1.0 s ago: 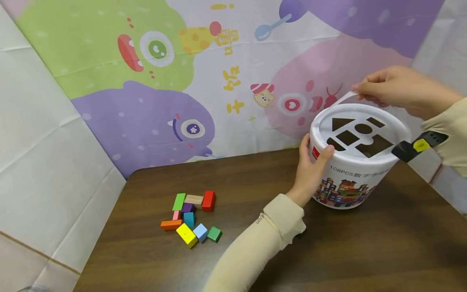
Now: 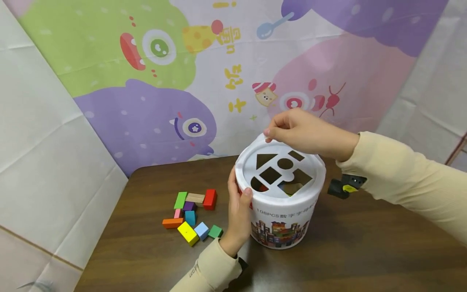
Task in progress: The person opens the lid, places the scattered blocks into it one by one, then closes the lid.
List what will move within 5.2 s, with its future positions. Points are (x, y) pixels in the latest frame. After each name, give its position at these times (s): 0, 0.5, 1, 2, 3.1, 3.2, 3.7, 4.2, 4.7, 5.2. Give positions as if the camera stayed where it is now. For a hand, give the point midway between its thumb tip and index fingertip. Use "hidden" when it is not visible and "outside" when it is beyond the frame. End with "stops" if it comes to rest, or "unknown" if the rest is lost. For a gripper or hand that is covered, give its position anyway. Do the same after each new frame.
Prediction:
right hand: (262, 140) (256, 141) (255, 139) (278, 141) (284, 161) (285, 154) (293, 150) (285, 200) (282, 202) (282, 202)

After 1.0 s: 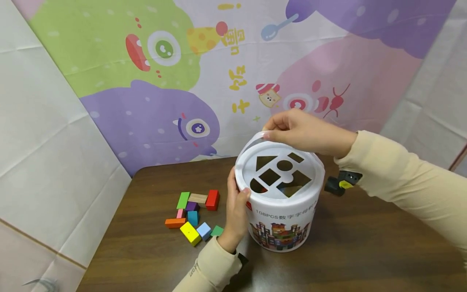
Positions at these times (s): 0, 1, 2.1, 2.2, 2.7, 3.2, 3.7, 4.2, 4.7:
right hand: (259, 139) (281, 142) (287, 162) (289, 156) (297, 151) (289, 201) (286, 204) stops

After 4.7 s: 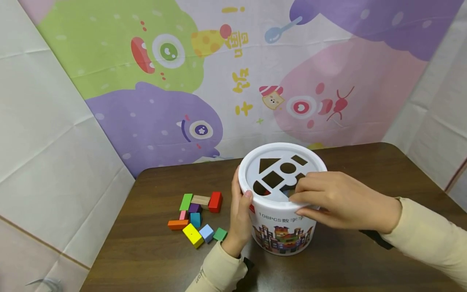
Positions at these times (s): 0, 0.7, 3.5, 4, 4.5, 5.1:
white lid with shape cutouts: (282, 174) (281, 153) hidden hidden (361, 198) (361, 198)
right hand: (289, 205) (299, 163) unknown

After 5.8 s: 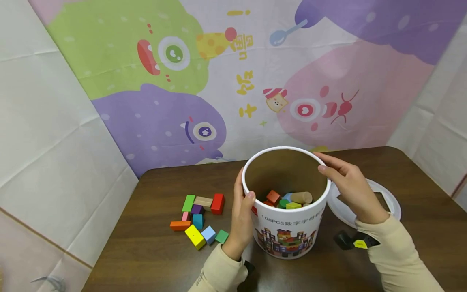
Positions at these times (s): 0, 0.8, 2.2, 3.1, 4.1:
green cube block: (222, 237) (222, 237) (225, 235) (224, 190) (289, 179)

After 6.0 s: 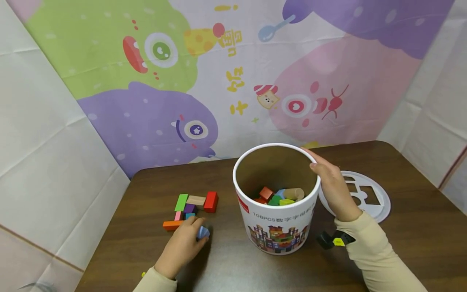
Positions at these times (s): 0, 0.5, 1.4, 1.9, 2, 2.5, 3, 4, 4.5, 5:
light blue cube block: (203, 233) (205, 234) (209, 184) (250, 165) (256, 167) (267, 179) (276, 189) stops
left hand: (206, 225) (207, 227) (214, 180) (251, 162) (257, 164) (269, 176) (271, 178) (220, 188) (196, 224) (196, 233)
right hand: (301, 154) (301, 154) (301, 154) (301, 154) (301, 155) (301, 154) (301, 155) (301, 154) (299, 160) (298, 169)

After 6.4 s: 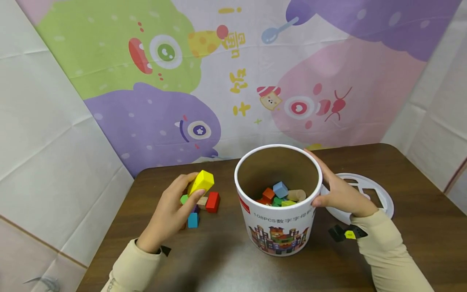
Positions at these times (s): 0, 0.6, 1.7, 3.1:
yellow rectangular block: (201, 183) (250, 164) (285, 204) (285, 204)
left hand: (204, 183) (250, 166) (279, 178) (213, 194)

